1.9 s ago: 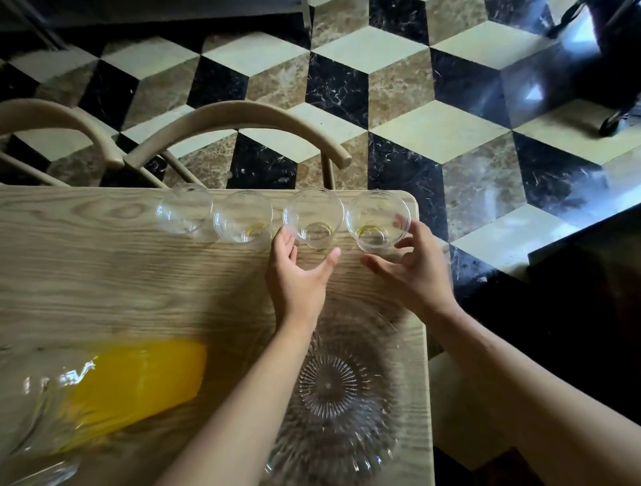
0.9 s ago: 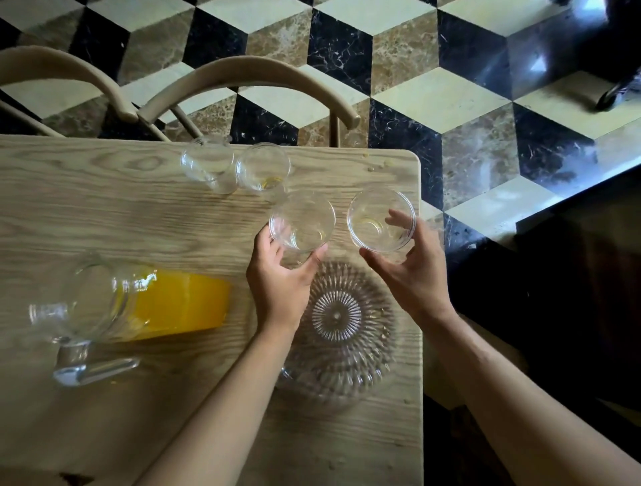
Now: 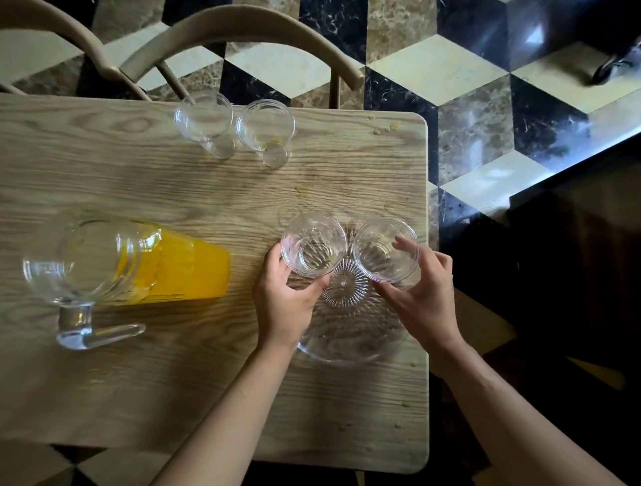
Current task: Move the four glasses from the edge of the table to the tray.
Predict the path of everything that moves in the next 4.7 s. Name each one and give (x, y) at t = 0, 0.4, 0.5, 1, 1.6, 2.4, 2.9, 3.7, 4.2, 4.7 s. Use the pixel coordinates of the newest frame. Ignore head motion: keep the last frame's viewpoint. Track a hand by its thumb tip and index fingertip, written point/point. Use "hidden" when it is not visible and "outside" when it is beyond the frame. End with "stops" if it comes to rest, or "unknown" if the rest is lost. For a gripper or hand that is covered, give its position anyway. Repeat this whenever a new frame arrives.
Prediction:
clear drinking glass: (267, 131) (267, 131) (267, 131) (267, 131) (267, 131) (267, 131) (267, 131) (278, 122) (286, 39) (406, 277)
clear drinking glass: (207, 122) (207, 122) (207, 122) (207, 122) (207, 122) (207, 122) (207, 122) (203, 109) outside (237, 271)
left hand: (330, 277)/(292, 239) (332, 281)/(296, 243) (331, 282)/(293, 242) (339, 309)/(272, 248) (335, 355)/(200, 238) (121, 127)/(60, 53) (215, 172)/(188, 119) (219, 145)/(188, 95) (132, 73)/outside (274, 320)/(211, 243)
right hand: (370, 284)/(396, 240) (366, 284)/(393, 240) (366, 284)/(392, 241) (371, 308)/(429, 243) (363, 309)/(443, 177) (265, 150)/(312, 65) (293, 179)/(306, 124) (278, 162)/(289, 112) (279, 119)/(324, 38) (389, 331)/(420, 241)

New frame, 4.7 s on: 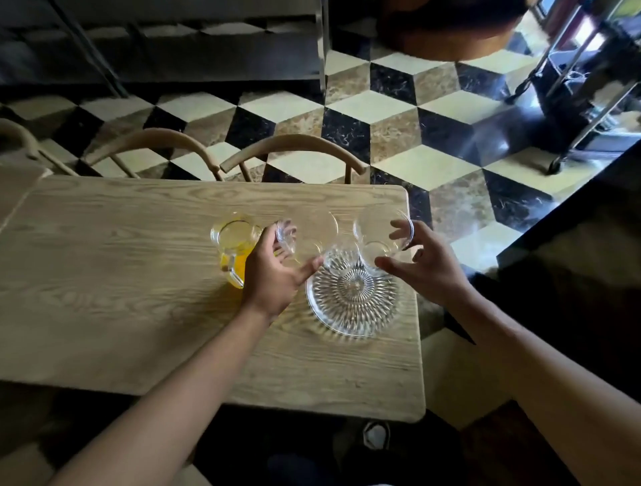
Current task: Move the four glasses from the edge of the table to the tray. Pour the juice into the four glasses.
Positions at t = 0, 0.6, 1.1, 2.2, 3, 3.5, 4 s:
clear drinking glass: (383, 234) (384, 295) (381, 298) stops
clear drinking glass: (306, 234) (332, 296) (337, 298) stops
left hand: (321, 261)/(294, 225) (338, 326)/(319, 291) (342, 326)/(322, 295) (328, 345)/(298, 307) (232, 304)/(204, 284) (250, 287)/(250, 242) (250, 287)/(256, 248)
right hand: (378, 263)/(391, 227) (376, 320)/(393, 288) (374, 323)/(391, 293) (378, 345)/(403, 319) (247, 287)/(253, 272) (239, 276)/(239, 276) (236, 269)/(230, 275)

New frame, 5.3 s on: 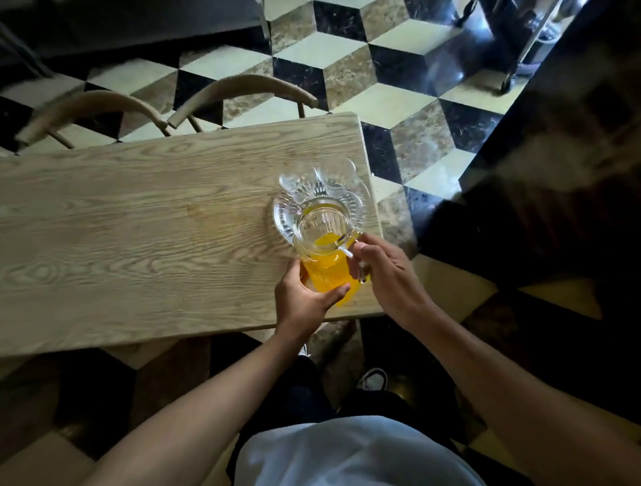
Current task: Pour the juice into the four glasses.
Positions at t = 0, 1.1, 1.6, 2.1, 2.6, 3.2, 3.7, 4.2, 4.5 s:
glass pitcher of orange juice: (327, 251) (400, 206) (394, 213) (390, 214) (390, 215) (386, 211) stops
left hand: (353, 285)/(322, 264) (428, 243)/(396, 230) (423, 239)/(394, 236) (418, 243)/(394, 240) (417, 247)/(400, 244) (420, 246)/(402, 241) (420, 240)/(402, 239) stops
right hand: (359, 246)/(357, 267) (417, 189)/(424, 209) (399, 190)/(413, 211) (386, 189)/(398, 209) (380, 189)/(395, 206) (374, 186)/(390, 201) (369, 184)/(386, 197) (365, 183)/(382, 199) (365, 181)/(382, 196)

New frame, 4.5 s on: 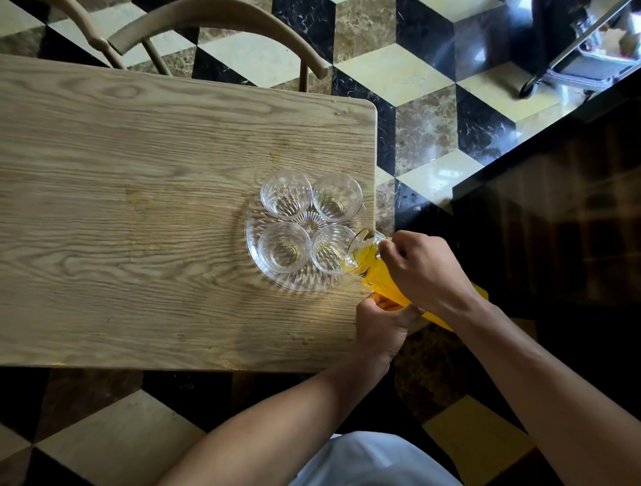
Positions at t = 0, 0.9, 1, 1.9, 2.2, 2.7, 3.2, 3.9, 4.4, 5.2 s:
glass pitcher of orange juice: (403, 282) (407, 282) (407, 282) (409, 283) (411, 281) (411, 281) (413, 280) (412, 278) (404, 275) (412, 245)
left hand: (427, 309)/(409, 303) (430, 308)/(417, 304) (430, 309)/(417, 304) (432, 309)/(418, 304) (433, 307)/(419, 301) (434, 305)/(420, 302) (439, 301)/(421, 304) (436, 301)/(421, 301) (428, 298)/(404, 297) (432, 270)/(405, 269)
right hand: (383, 238)/(400, 265) (382, 236)/(401, 263) (382, 236)/(401, 263) (382, 235)/(399, 261) (383, 232)/(400, 259) (382, 231)/(400, 258) (383, 230)/(398, 257) (382, 227)/(396, 255) (388, 229)/(405, 256) (408, 196)/(423, 224)

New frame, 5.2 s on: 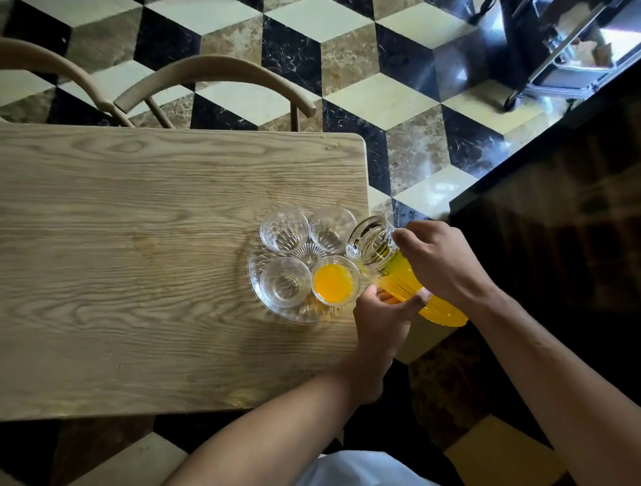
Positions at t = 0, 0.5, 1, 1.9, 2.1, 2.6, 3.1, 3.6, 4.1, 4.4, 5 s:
glass pitcher of orange juice: (407, 273) (412, 249) (405, 240) stops
left hand: (430, 296)/(404, 295) (436, 268)/(411, 275) (433, 249)/(407, 266) (433, 238)/(413, 267) (432, 237)/(413, 267) (431, 235)/(415, 266) (432, 234)/(416, 265) (431, 237)/(415, 270) (431, 240)/(412, 272) (434, 241)/(414, 273) (438, 235)/(416, 267)
right hand: (397, 228)/(414, 253) (396, 206)/(417, 227) (381, 198)/(404, 215) (372, 198)/(393, 214) (371, 198)/(391, 214) (367, 196)/(389, 212) (366, 195)/(387, 210) (368, 197)/(387, 213) (368, 195)/(386, 211) (365, 194)/(384, 212) (370, 191)/(389, 208)

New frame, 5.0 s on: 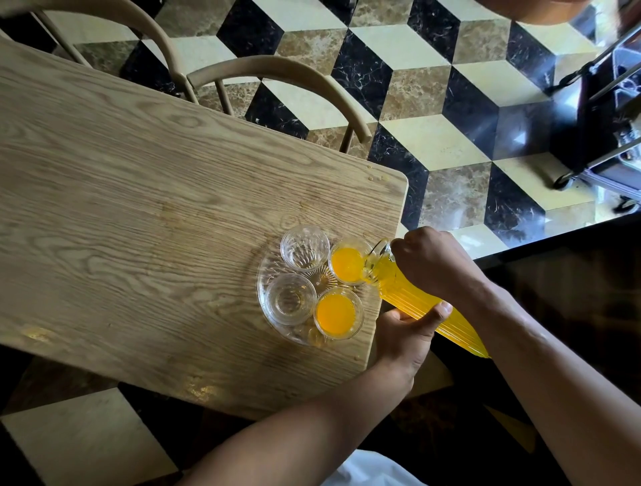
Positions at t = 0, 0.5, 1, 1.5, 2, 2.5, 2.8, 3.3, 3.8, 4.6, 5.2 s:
glass pitcher of orange juice: (423, 297) (424, 297) (420, 292) (410, 284) (388, 273) (380, 271) (374, 271) (371, 269) stops
left hand: (457, 305)/(423, 326) (459, 304)/(425, 326) (450, 302)/(409, 320) (437, 294)/(397, 312) (416, 281)/(382, 302) (410, 273)/(377, 302) (405, 275)/(370, 303) (400, 272)/(372, 304) (398, 267)/(373, 302) (402, 268)/(375, 305) (403, 268)/(376, 303)
right hand: (402, 239)/(416, 261) (404, 240)/(418, 262) (405, 238)/(413, 257) (395, 231)/(405, 249) (374, 224)/(380, 234) (356, 217)/(368, 239) (347, 215)/(363, 237) (342, 216)/(357, 236) (336, 212)/(352, 235) stops

